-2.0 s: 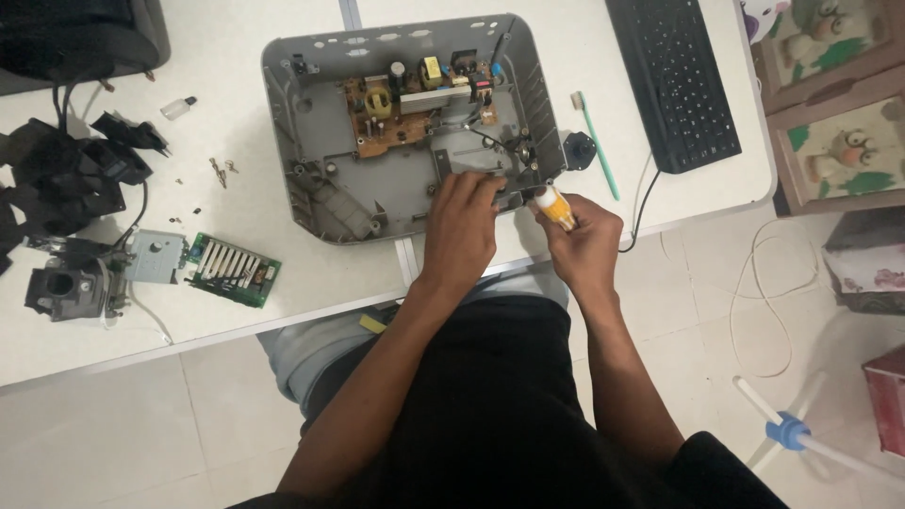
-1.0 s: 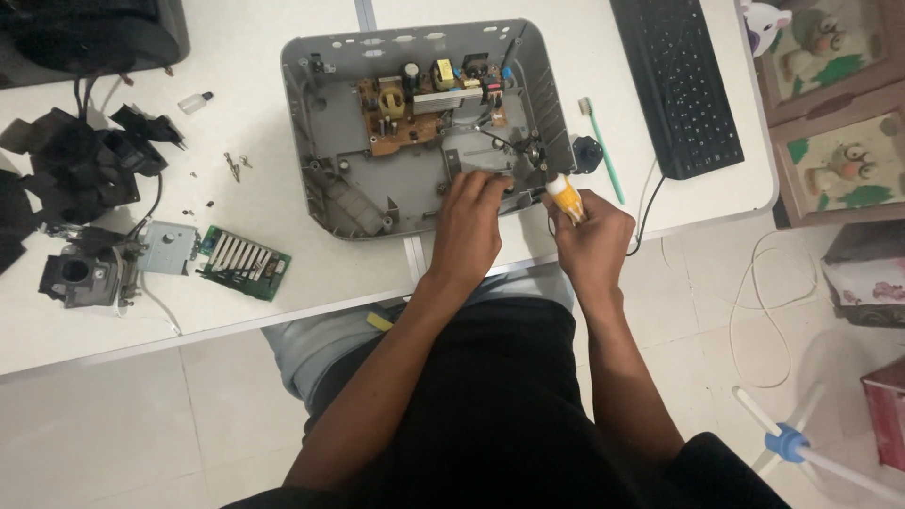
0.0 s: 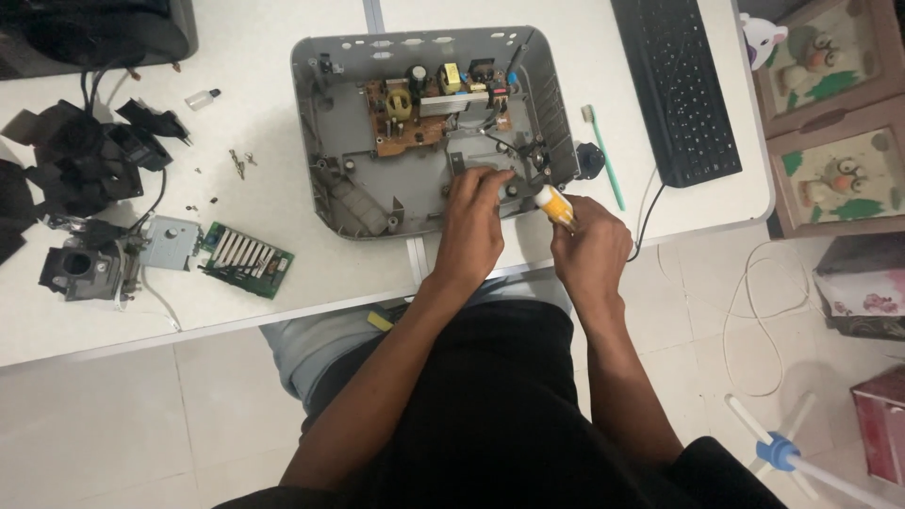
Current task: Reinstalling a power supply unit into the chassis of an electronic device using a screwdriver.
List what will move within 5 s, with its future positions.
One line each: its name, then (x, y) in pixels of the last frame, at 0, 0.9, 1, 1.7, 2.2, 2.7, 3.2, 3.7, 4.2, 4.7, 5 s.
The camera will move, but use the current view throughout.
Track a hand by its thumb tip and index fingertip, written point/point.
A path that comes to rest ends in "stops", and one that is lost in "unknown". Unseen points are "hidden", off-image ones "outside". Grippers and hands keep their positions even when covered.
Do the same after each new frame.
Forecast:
yellow and white screwdriver: (559, 209) (561, 210) (565, 210) (564, 207) (568, 207) (567, 200) (563, 205) (560, 207) (567, 206) (582, 199) (577, 198)
right hand: (563, 222)/(559, 206) (568, 218)/(558, 205) (567, 215)/(560, 208) (569, 216)/(561, 206) (566, 213)/(564, 199) (569, 210)/(570, 200) (564, 211)/(565, 201) (559, 213)/(562, 205) (558, 207)/(563, 210) (555, 202)/(570, 195) (549, 198)/(564, 192)

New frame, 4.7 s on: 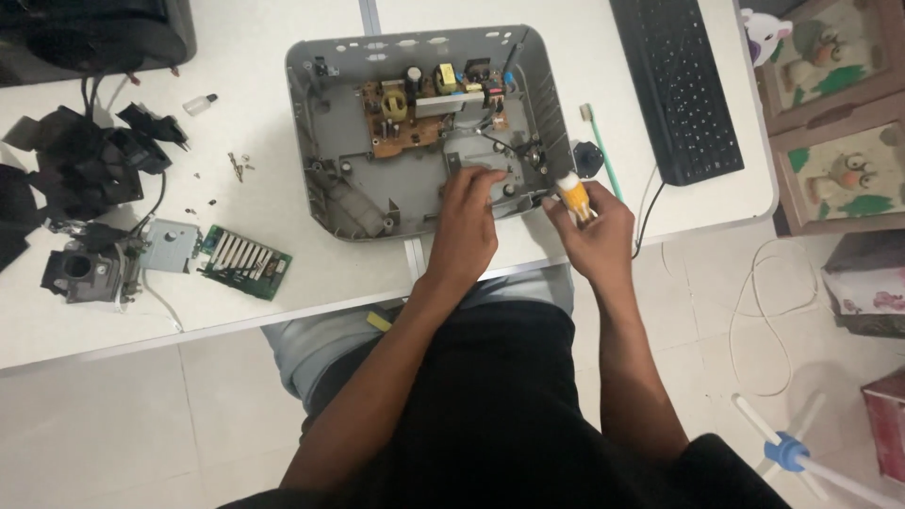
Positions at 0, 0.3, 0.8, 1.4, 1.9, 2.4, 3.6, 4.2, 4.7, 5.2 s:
yellow and white screwdriver: (577, 199) (572, 198) (572, 231) (564, 100) (547, 121) (504, 121) (552, 289) (540, 310) stops
left hand: (483, 202)/(508, 174) (479, 198)/(509, 173) (503, 229)/(516, 200) (501, 308)/(509, 296) (527, 284)/(540, 267) (579, 254)/(558, 199) (554, 97)/(551, 107) (499, 91)/(498, 103) (538, 55)/(524, 73) (512, 107)/(505, 104)
right hand: (550, 203)/(564, 196) (544, 199)/(560, 193) (534, 241)/(545, 210) (577, 121)/(564, 113) (560, 118)/(594, 101) (522, 95)/(538, 102) (532, 284)/(531, 281) (533, 308)/(530, 297) stops

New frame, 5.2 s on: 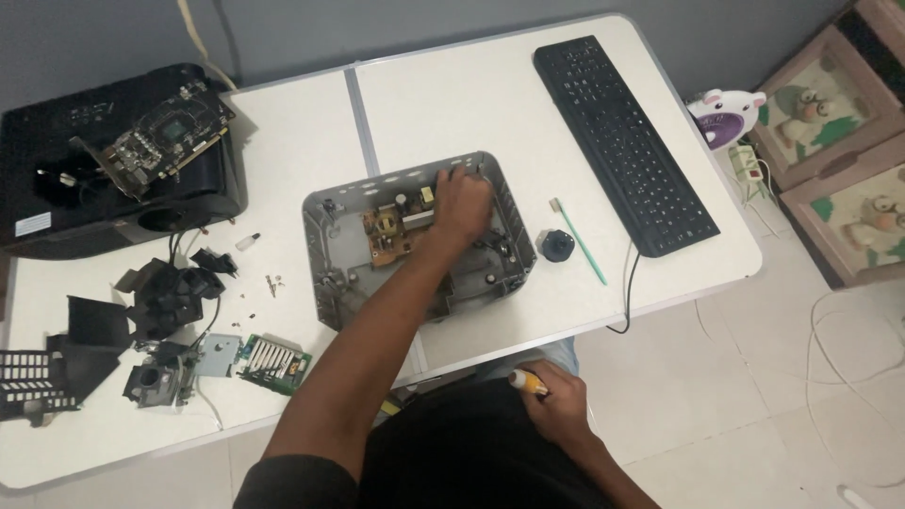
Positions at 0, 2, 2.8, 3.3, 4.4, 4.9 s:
yellow and white screwdriver: (532, 383) (451, 409) (447, 398) (447, 397) (617, 325) (637, 302)
green circuit board with heatsink: (273, 365) (273, 365) (275, 352) (299, 331) (516, 264) (529, 271)
left hand: (486, 207)/(481, 205) (472, 465)/(470, 439) (285, 356)/(238, 339) (216, 351)/(264, 296) (436, 238)/(498, 248) (455, 276)/(536, 294)
right hand: (524, 381)/(517, 372) (440, 421)/(465, 426) (436, 415)/(444, 416) (437, 414)/(455, 415) (537, 298)/(566, 253) (575, 262)/(575, 259)

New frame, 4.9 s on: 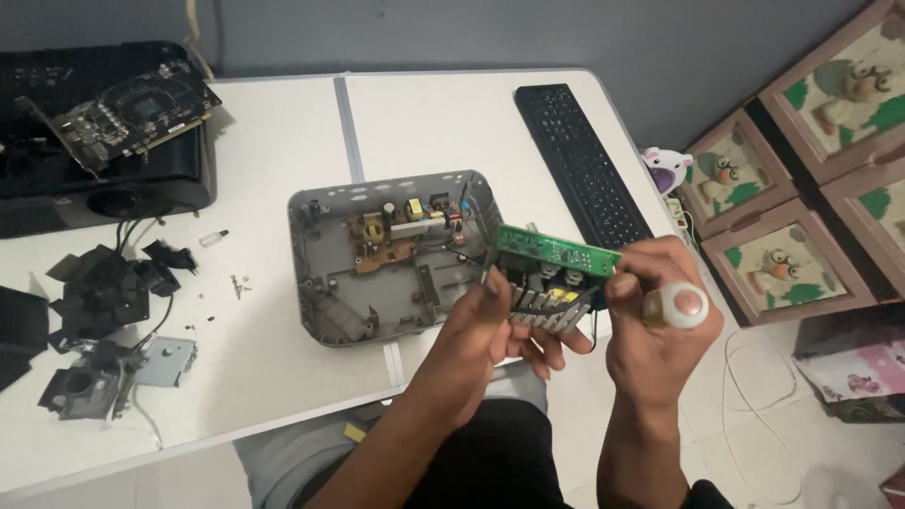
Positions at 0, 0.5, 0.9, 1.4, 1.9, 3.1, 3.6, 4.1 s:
yellow and white screwdriver: (670, 307) (692, 303) (702, 312) (690, 306) (682, 294) (656, 300) (683, 304) (653, 328)
green circuit board with heatsink: (553, 280) (562, 285) (570, 287) (565, 278) (562, 274) (515, 282) (503, 280) (533, 303)
left hand: (500, 276)/(564, 301) (504, 286)/(519, 324) (495, 270)/(546, 344) (507, 275)/(526, 331) (517, 289)/(542, 333) (542, 328)/(504, 222) (535, 316)/(494, 222) (519, 321)/(525, 245)
right hand: (616, 269)/(607, 268) (642, 268)/(618, 264) (646, 283)/(626, 270) (628, 286)/(623, 264) (625, 272)/(620, 256) (682, 300)/(634, 292) (686, 292)/(666, 290) (584, 343)/(590, 299)

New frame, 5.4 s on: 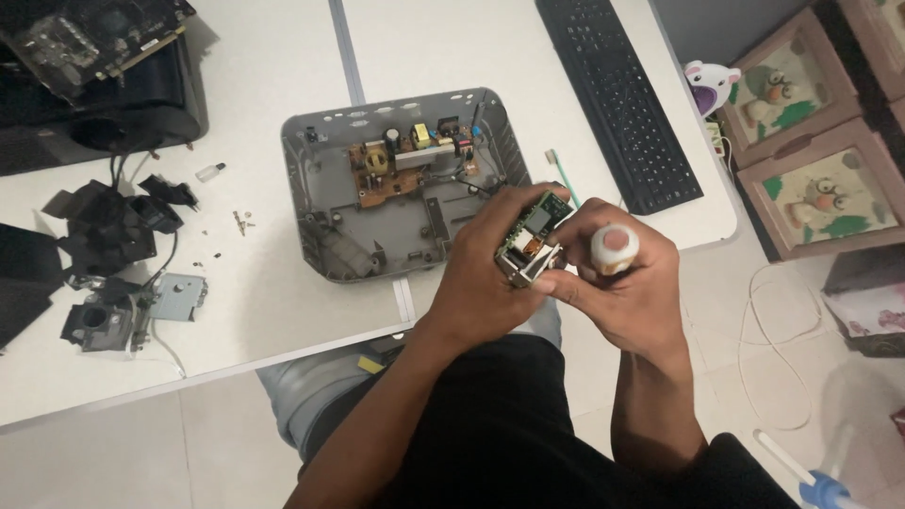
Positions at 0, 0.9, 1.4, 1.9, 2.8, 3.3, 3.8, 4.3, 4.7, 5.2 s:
yellow and white screwdriver: (612, 252) (617, 264) (642, 248) (718, 322) (584, 337) (568, 346) (572, 341) (552, 328) (573, 297) (707, 352)
green circuit board with heatsink: (532, 240) (524, 231) (517, 258) (516, 245) (487, 231) (481, 233) (468, 245) (452, 239) (467, 259) (463, 224)
left hand: (557, 260)/(562, 197) (554, 277)/(542, 200) (549, 285)/(566, 245) (489, 181)/(563, 200) (463, 178)/(516, 228) (448, 214)/(476, 205) (446, 190)/(482, 265) (434, 194)/(457, 244) (464, 216)/(482, 252) (434, 181)/(491, 198)
right hand: (534, 279)/(552, 246) (513, 263)/(550, 241) (571, 236)/(570, 230) (654, 302)/(624, 274) (524, 300)/(521, 293) (514, 314)/(514, 312) (503, 305)/(503, 315) (490, 294)/(485, 294) (507, 300)/(499, 291) (735, 274)/(754, 288)

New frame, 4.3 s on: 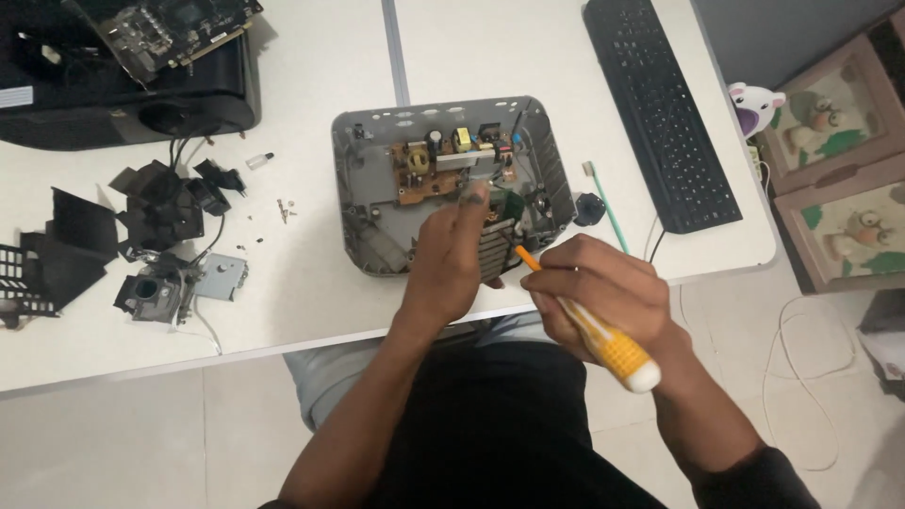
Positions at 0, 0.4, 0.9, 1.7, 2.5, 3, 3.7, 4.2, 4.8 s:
yellow and white screwdriver: (594, 329) (617, 301) (752, 366) (605, 269) (646, 303) (654, 299) (637, 321) (761, 328) (792, 357)
green circuit board with heatsink: (495, 238) (505, 258) (506, 224) (499, 233) (514, 239) (510, 238) (540, 247) (564, 239) (562, 217)
left hand: (483, 192)/(498, 243) (508, 216)/(518, 253) (483, 179)/(534, 201) (474, 174)/(535, 199) (456, 175)/(567, 212) (455, 166)/(566, 216) (503, 214)/(588, 216) (531, 268)/(596, 182) (588, 290)/(564, 168)
right hand: (534, 292)/(528, 291) (550, 299)/(543, 290) (787, 290)/(806, 306) (541, 226)/(544, 215) (575, 247)/(583, 250) (583, 243)/(591, 239) (569, 259)/(582, 262) (701, 302)/(690, 289) (827, 415)/(765, 307)

